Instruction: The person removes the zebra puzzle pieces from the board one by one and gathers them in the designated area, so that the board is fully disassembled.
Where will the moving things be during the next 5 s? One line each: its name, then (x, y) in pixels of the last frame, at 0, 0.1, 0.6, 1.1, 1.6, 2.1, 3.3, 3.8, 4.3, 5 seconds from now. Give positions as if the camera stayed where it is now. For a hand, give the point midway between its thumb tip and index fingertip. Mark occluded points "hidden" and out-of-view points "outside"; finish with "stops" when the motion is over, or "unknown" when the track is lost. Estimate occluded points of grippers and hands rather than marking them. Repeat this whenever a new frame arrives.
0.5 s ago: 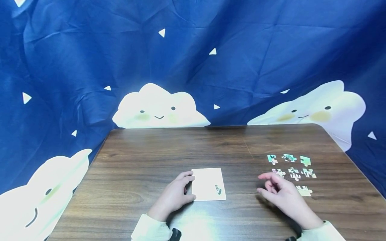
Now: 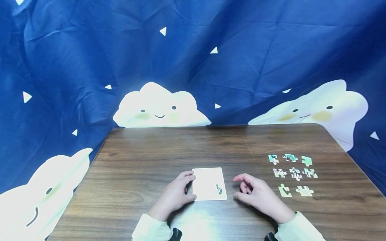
green corner puzzle piece with zebra stripes: (220, 191) (220, 191) (220, 191) (220, 191) (219, 190) (217, 190) (229, 191) (248, 201) (282, 204) (323, 193)
right hand: (238, 188) (235, 189) (226, 193) (225, 193) (225, 194) (223, 191) (237, 187) (257, 197) (292, 200) (331, 191)

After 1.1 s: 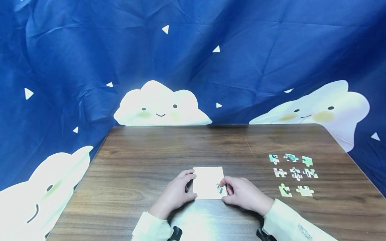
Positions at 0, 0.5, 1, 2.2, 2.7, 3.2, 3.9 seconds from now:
green corner puzzle piece with zebra stripes: (220, 190) (220, 190) (218, 189) (230, 190) (248, 201) (282, 204) (323, 193)
right hand: (225, 192) (226, 193) (224, 190) (238, 186) (257, 197) (292, 199) (331, 191)

